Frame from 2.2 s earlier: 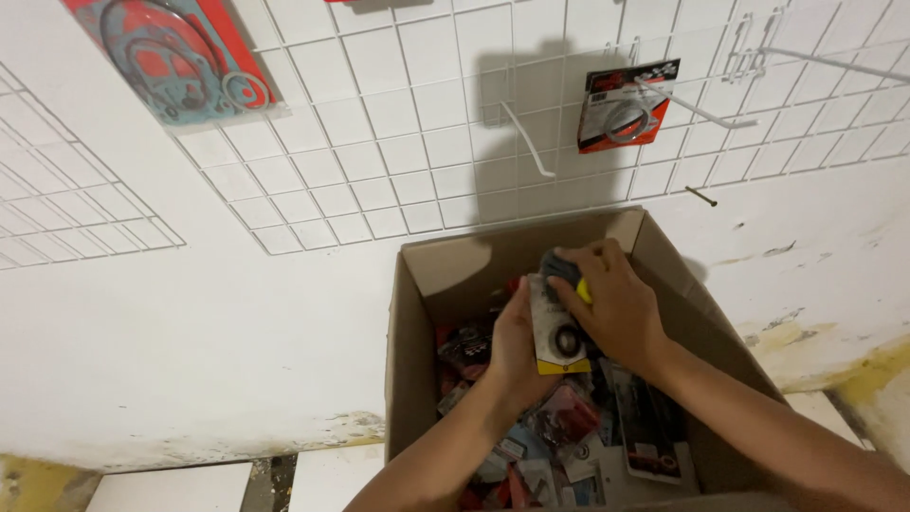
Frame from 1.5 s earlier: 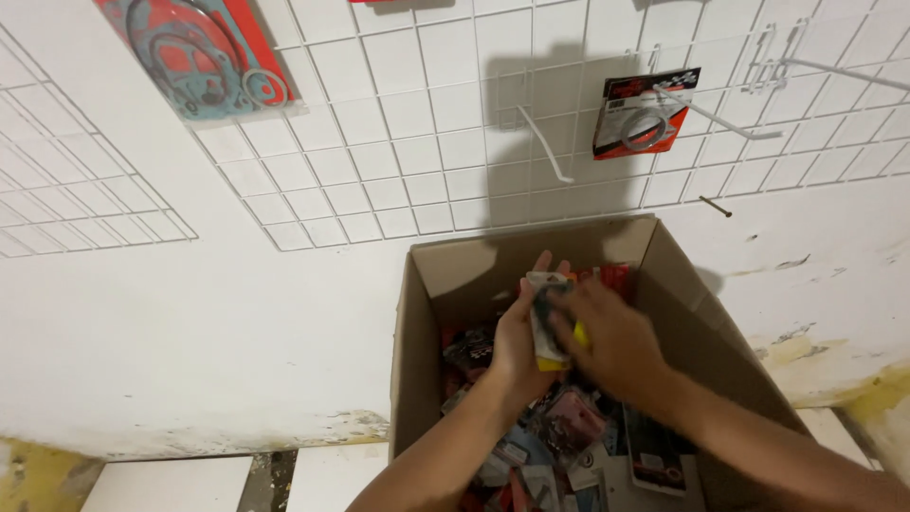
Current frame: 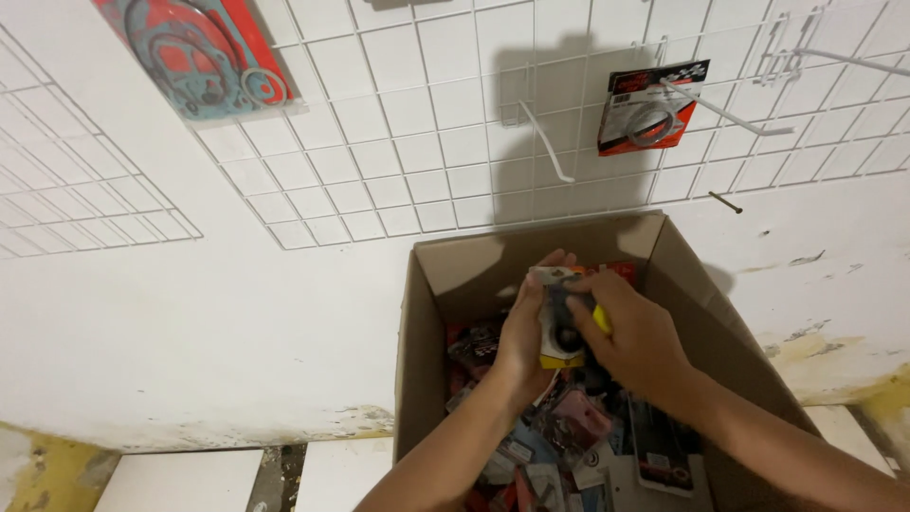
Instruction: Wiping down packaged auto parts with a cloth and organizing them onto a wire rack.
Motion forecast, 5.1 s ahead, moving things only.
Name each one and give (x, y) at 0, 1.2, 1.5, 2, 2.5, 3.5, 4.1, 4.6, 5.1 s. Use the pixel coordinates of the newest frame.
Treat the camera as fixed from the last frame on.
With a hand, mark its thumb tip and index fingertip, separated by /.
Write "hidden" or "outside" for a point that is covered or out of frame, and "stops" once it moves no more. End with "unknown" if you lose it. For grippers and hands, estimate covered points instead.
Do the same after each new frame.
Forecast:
white and yellow bearing package: (557, 317) (564, 329) (569, 330) (578, 338) (562, 325) (548, 314) (549, 315) (536, 307) (530, 308)
gray and yellow cloth: (573, 307) (571, 316) (575, 292) (586, 277) (580, 320) (555, 323) (551, 349) (580, 319) (579, 307)
left hand: (527, 275)/(555, 252) (538, 282)/(562, 262) (539, 287)/(562, 274) (543, 278)/(590, 280) (526, 279)/(553, 266) (514, 279)/(543, 259) (515, 282)/(547, 265) (530, 273)/(532, 248) (526, 267)/(532, 243)
right hand: (568, 304)/(573, 286) (557, 328)/(564, 305) (567, 293)/(576, 279) (573, 283)/(586, 272) (566, 313)/(577, 300) (544, 331)/(542, 289) (543, 374)/(535, 323) (589, 306)/(567, 270) (599, 275)/(602, 264)

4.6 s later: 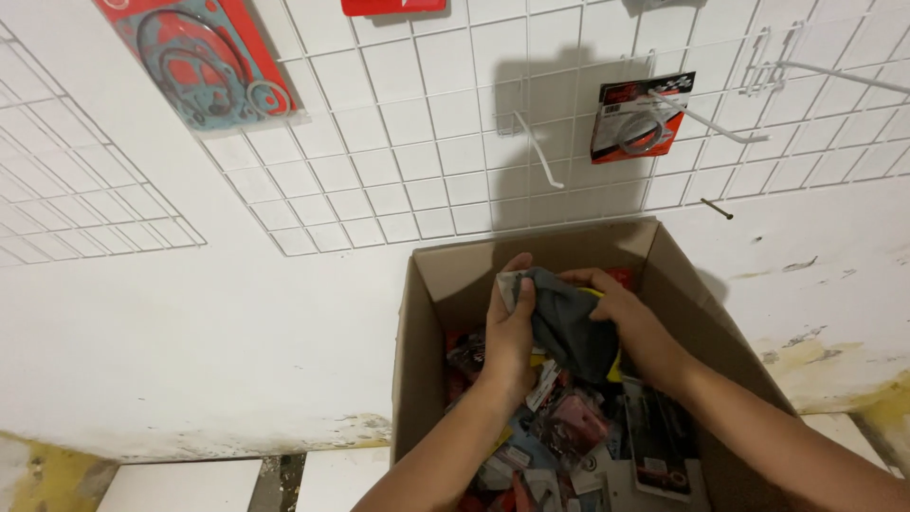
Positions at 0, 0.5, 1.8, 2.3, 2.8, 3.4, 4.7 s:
white and yellow bearing package: (529, 313) (523, 314) (533, 312) (526, 310) (550, 330) (518, 298) (557, 330)
gray and yellow cloth: (572, 324) (571, 313) (536, 339) (537, 326) (570, 294) (553, 333) (569, 284)
left hand: (523, 280)/(524, 256) (519, 274)/(525, 251) (488, 275)/(527, 252) (478, 279)/(516, 250) (514, 269)/(551, 268) (467, 264)/(516, 241) (523, 278)/(562, 286)
right hand: (579, 311)/(559, 277) (591, 281)/(594, 271) (543, 378)/(518, 327) (559, 370)/(519, 330) (565, 376)/(542, 309) (568, 377)/(544, 366) (582, 332)/(539, 287)

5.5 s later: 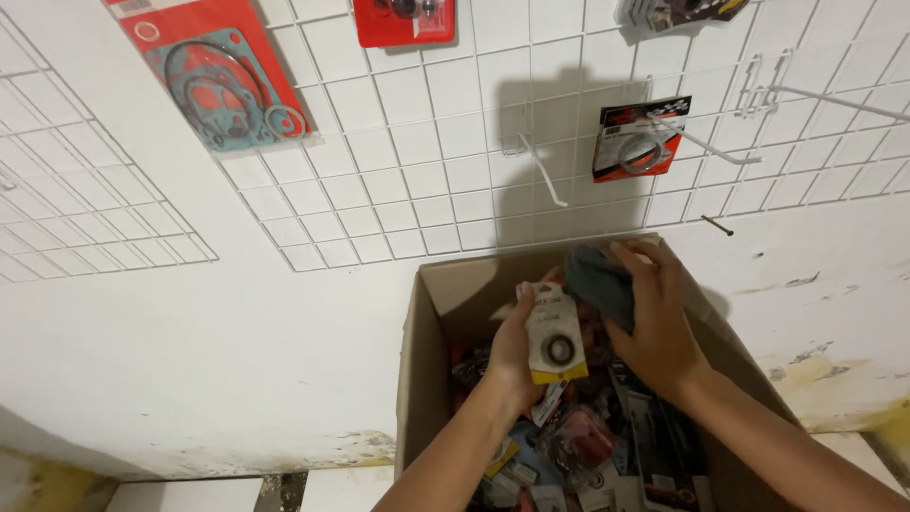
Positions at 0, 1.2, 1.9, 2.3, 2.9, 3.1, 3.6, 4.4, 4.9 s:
white and yellow bearing package: (553, 333) (526, 319) (554, 339) (524, 322) (561, 347) (532, 332) (532, 328) (550, 322) (544, 338)
gray and yellow cloth: (600, 284) (559, 330) (580, 304) (534, 337) (567, 310) (544, 340) (540, 356) (582, 339) (627, 309)
left hand: (527, 286)/(553, 291) (490, 277)/(530, 257) (519, 293)/(568, 296) (487, 287)/(520, 270) (528, 296)/(584, 297) (520, 294)/(547, 277) (498, 290)/(532, 273) (528, 301)/(533, 272) (515, 325)/(550, 319)
right hand: (610, 309)/(610, 241) (576, 363)/(534, 318) (576, 318)/(594, 277) (538, 380)/(521, 333) (579, 322)/(573, 278) (566, 376)/(522, 318) (561, 387)/(515, 339) (564, 358)/(558, 303) (610, 321)/(619, 258)

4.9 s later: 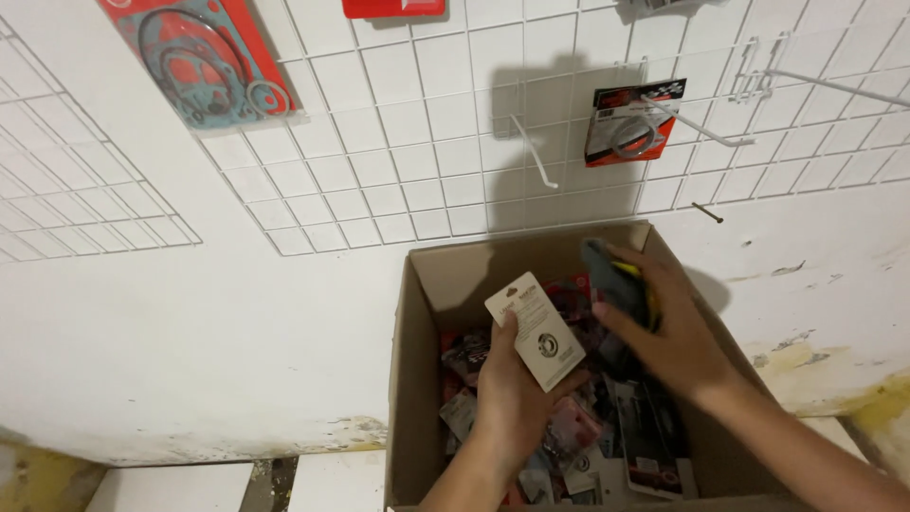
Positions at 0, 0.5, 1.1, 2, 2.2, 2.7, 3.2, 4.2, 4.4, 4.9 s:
white and yellow bearing package: (535, 331) (526, 346) (539, 364) (546, 368) (537, 359) (537, 362) (537, 367) (544, 366) stops
gray and yellow cloth: (619, 302) (526, 378) (551, 349) (561, 323) (531, 377) (540, 387) (569, 371) (553, 340) (553, 334) (546, 335)
left hand: (505, 318)/(541, 311) (479, 328)/(524, 303) (503, 335)/(552, 324) (505, 341)/(556, 335) (500, 341)/(541, 340) (496, 341)/(541, 335) (498, 343)/(545, 329) (510, 340)/(555, 327) stops
right hand: (601, 314)/(611, 249) (549, 444)/(506, 383) (586, 386)/(528, 346) (601, 373)/(548, 313) (557, 428)/(518, 360) (580, 435)/(530, 384) (608, 444)/(558, 372) (589, 398)/(542, 341) (583, 395)/(538, 332) (577, 397)/(531, 338)

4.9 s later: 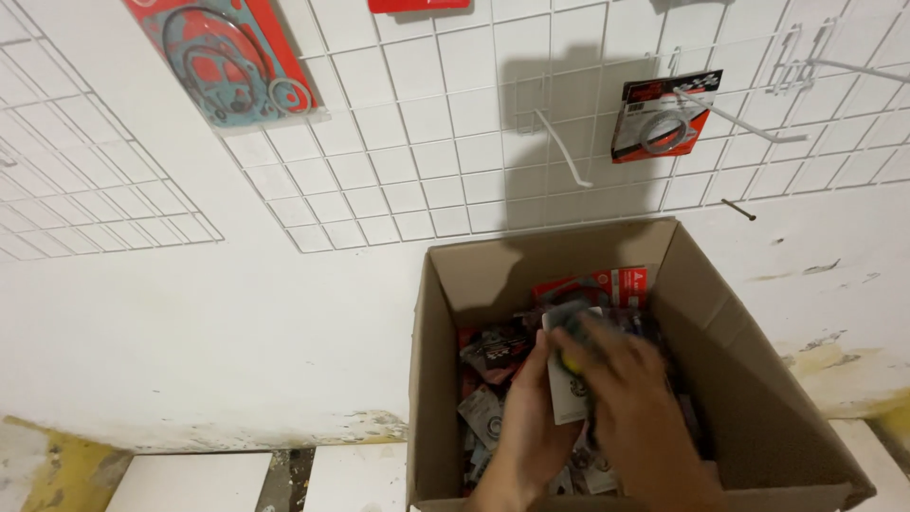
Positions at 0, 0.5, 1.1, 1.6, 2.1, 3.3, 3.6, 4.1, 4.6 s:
white and yellow bearing package: (573, 366) (571, 365) (570, 360) (568, 360) (575, 362) (558, 354) (576, 365) (581, 370) (573, 343)
gray and yellow cloth: (572, 334) (570, 332) (576, 395) (579, 366) (592, 357) (558, 375) (583, 309) (579, 323) (602, 414)
left hand: (538, 339)/(583, 333) (537, 339)/(581, 333) (530, 336)/(578, 332) (521, 341)/(576, 332) (528, 338)/(583, 327) (517, 338)/(559, 338) (537, 338)/(584, 326) (545, 337)/(587, 329) (533, 341)/(549, 300)
right hand: (602, 398)/(557, 337) (599, 397)/(561, 320) (617, 456)/(560, 396) (615, 418)/(566, 357) (621, 416)/(581, 350) (592, 446)/(539, 378) (605, 384)/(572, 303) (599, 412)/(558, 326) (591, 400)/(598, 352)

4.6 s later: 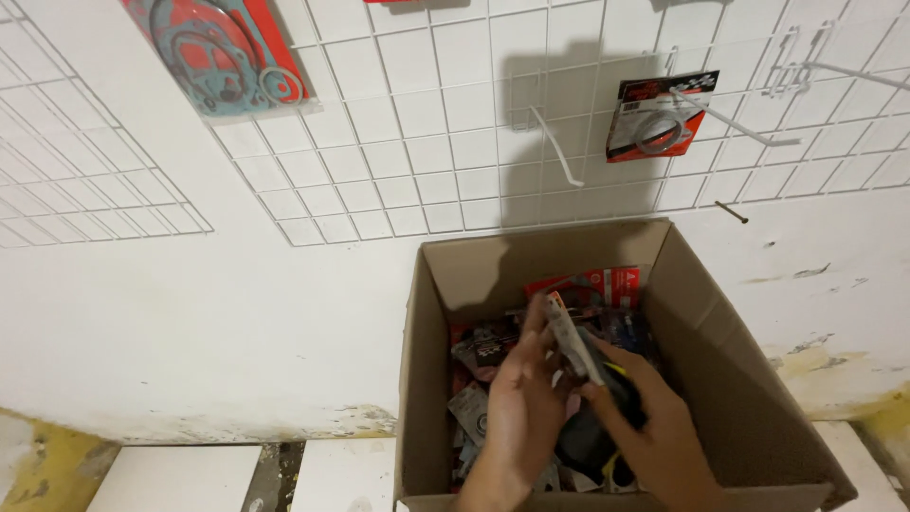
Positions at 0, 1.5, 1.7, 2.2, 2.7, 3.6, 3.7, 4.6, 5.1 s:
white and yellow bearing package: (572, 341) (578, 372) (571, 367) (556, 360) (558, 362) (571, 361) (569, 359) (558, 352) (558, 352)
gray and yellow cloth: (600, 412) (590, 309) (614, 349) (621, 381) (644, 416) (598, 411) (603, 405) (637, 374) (587, 403)
left hand: (531, 338)/(548, 297) (528, 338)/(590, 326) (512, 341)/(570, 327) (498, 342)/(556, 320) (501, 342)/(567, 329) (517, 344)/(575, 334) (515, 342)/(574, 328) (502, 335)/(557, 318) (505, 334)/(566, 322)
right hand: (590, 398)/(597, 350) (618, 368)/(569, 306) (622, 418)/(592, 350) (642, 448)/(603, 376) (666, 447)/(653, 367) (611, 476)/(564, 416) (615, 464)/(565, 404) (670, 416)/(618, 356) (605, 458)/(556, 401)

